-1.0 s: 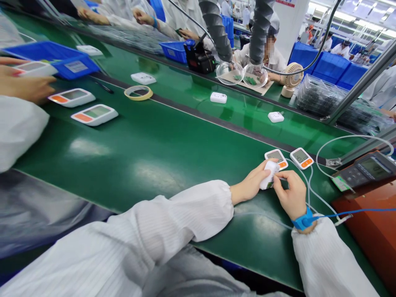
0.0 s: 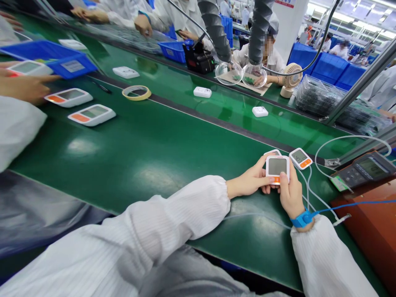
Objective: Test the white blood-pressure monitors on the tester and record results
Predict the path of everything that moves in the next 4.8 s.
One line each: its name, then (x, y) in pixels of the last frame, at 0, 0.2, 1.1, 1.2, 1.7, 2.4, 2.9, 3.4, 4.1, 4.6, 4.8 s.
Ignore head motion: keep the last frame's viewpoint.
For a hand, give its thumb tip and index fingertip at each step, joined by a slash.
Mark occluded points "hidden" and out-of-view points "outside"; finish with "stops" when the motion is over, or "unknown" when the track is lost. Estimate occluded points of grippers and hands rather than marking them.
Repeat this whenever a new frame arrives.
white and orange blood-pressure monitor: (277, 169) (277, 169) (276, 169) (276, 169) (276, 169) (276, 169) (275, 169) (284, 165) (303, 182) stops
thin grey air tube: (261, 215) (261, 215) (261, 215) (261, 215) (261, 215) (261, 215) (261, 215) (261, 215) (261, 215) (257, 181) (253, 188)
left hand: (279, 180)/(275, 154) (278, 180)/(275, 154) (278, 180)/(275, 154) (278, 179)/(275, 154) (278, 179)/(274, 154) (278, 180)/(275, 155) (278, 180)/(274, 154) (275, 173)/(277, 155) (257, 148)/(259, 153) (208, 134)/(210, 134) (160, 125)/(146, 111)
right hand: (282, 174)/(286, 159) (282, 174)/(286, 158) (281, 174)/(285, 158) (281, 174)/(285, 158) (281, 174)/(285, 158) (281, 174)/(285, 158) (280, 174)/(284, 158) (291, 174)/(289, 159) (259, 195)/(263, 192) (266, 186)/(258, 181) (269, 189)/(254, 181)

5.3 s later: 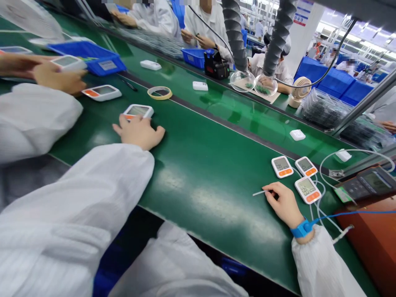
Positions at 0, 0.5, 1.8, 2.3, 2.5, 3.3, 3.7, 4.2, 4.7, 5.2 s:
white and orange blood-pressure monitor: (138, 113) (208, 145) (275, 174) (272, 177) (273, 180) (273, 180) (275, 182) (272, 174) (281, 178) (280, 178)
thin grey air tube: (261, 192) (277, 180) (286, 179) (280, 183) (280, 183) (279, 186) (279, 187) (289, 187) hidden hidden
left hand: (166, 127)/(153, 122) (210, 152)/(211, 143) (276, 176)/(284, 164) (279, 170)/(281, 168) (280, 173)/(283, 171) (281, 174)/(287, 174) (280, 178)/(286, 174) (277, 171)/(274, 159) (281, 187)/(283, 163) (280, 187)/(283, 165)
right hand: (268, 192)/(263, 191) (276, 183)/(271, 182) (286, 182)/(285, 181) (281, 184)/(280, 184) (281, 184)/(279, 183) (280, 186)/(278, 188) (279, 188)/(278, 191) (281, 186)/(285, 178) (287, 183)/(291, 169) (282, 183)/(289, 169)

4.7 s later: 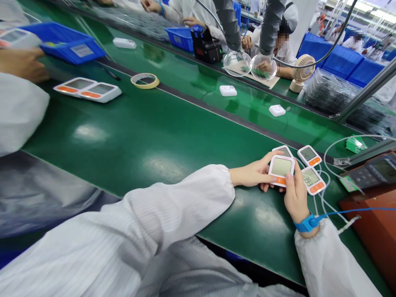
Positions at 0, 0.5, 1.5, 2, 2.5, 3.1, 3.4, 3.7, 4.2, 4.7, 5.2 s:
white and orange blood-pressure monitor: (281, 170) (280, 170) (281, 170) (281, 170) (281, 170) (280, 170) (279, 170) (279, 172) (280, 177) (278, 175) (278, 181)
left hand: (282, 180)/(284, 153) (281, 180)/(283, 155) (281, 180)/(284, 156) (282, 179)/(285, 156) (281, 180)/(285, 156) (282, 181)/(284, 156) (280, 176)/(284, 155) (277, 177)/(285, 157) (278, 184)/(288, 162) (276, 179)/(287, 159) (276, 185)/(289, 164)
right hand: (288, 174)/(293, 159) (282, 174)/(291, 159) (282, 174)/(291, 159) (282, 175)/(291, 159) (282, 174)/(290, 160) (282, 174)/(290, 160) (283, 175)/(289, 160) (283, 177)/(289, 164) (288, 173)/(289, 169) (287, 176)/(287, 163) (290, 174)/(286, 172)

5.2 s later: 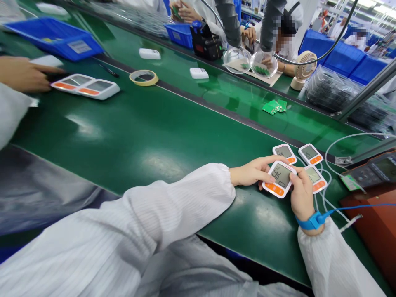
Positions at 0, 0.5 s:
left hand: (277, 183)/(290, 163) (275, 158)/(279, 155)
right hand: (291, 172)/(287, 170) (279, 178)/(286, 165)

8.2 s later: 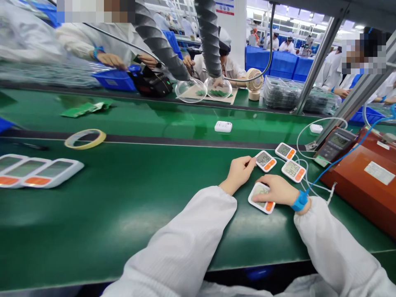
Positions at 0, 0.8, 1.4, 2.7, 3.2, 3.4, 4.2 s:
white and orange blood-pressure monitor: (293, 171) (293, 171) (293, 171) (265, 164) (222, 143) (227, 147) (226, 148)
white and orange blood-pressure monitor: (262, 197) (262, 167) (239, 147) (242, 152) stops
left hand: (255, 158)/(253, 169) (265, 167)/(266, 166) (247, 153)/(243, 150) (265, 167)/(264, 156) (225, 147)/(219, 137) (224, 149)/(224, 144) (268, 168)/(265, 157)
right hand: (253, 198)/(256, 188) (271, 167)/(267, 161) (274, 170)/(271, 167) (271, 170)/(266, 171) (270, 166)/(273, 158) (270, 166)/(273, 154) (274, 161)/(269, 157)

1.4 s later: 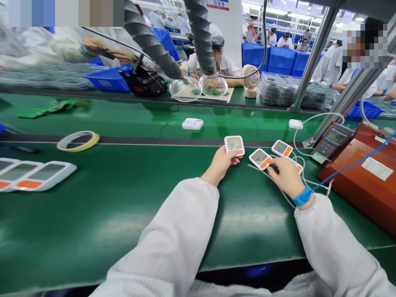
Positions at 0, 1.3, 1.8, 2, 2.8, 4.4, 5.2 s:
white and orange blood-pressure monitor: (296, 167) (259, 162) (216, 141) (221, 146) stops
white and orange blood-pressure monitor: (260, 158) (260, 158) (260, 158) (260, 159) (258, 156) hidden (204, 145)
white and orange blood-pressure monitor: (282, 148) (282, 148) (282, 148) (282, 148) (282, 148) (281, 148) (273, 149)
left hand: (242, 151)/(239, 148) (259, 165)/(260, 155) (220, 146)/(214, 136) (219, 148)/(219, 143) (264, 166)/(261, 155) unknown
right hand: (270, 168)/(268, 165) (267, 169)/(262, 169) (266, 164)/(270, 156) (267, 164)/(269, 152) (270, 159)/(265, 155) (281, 157)/(291, 143) (272, 158)/(278, 144)

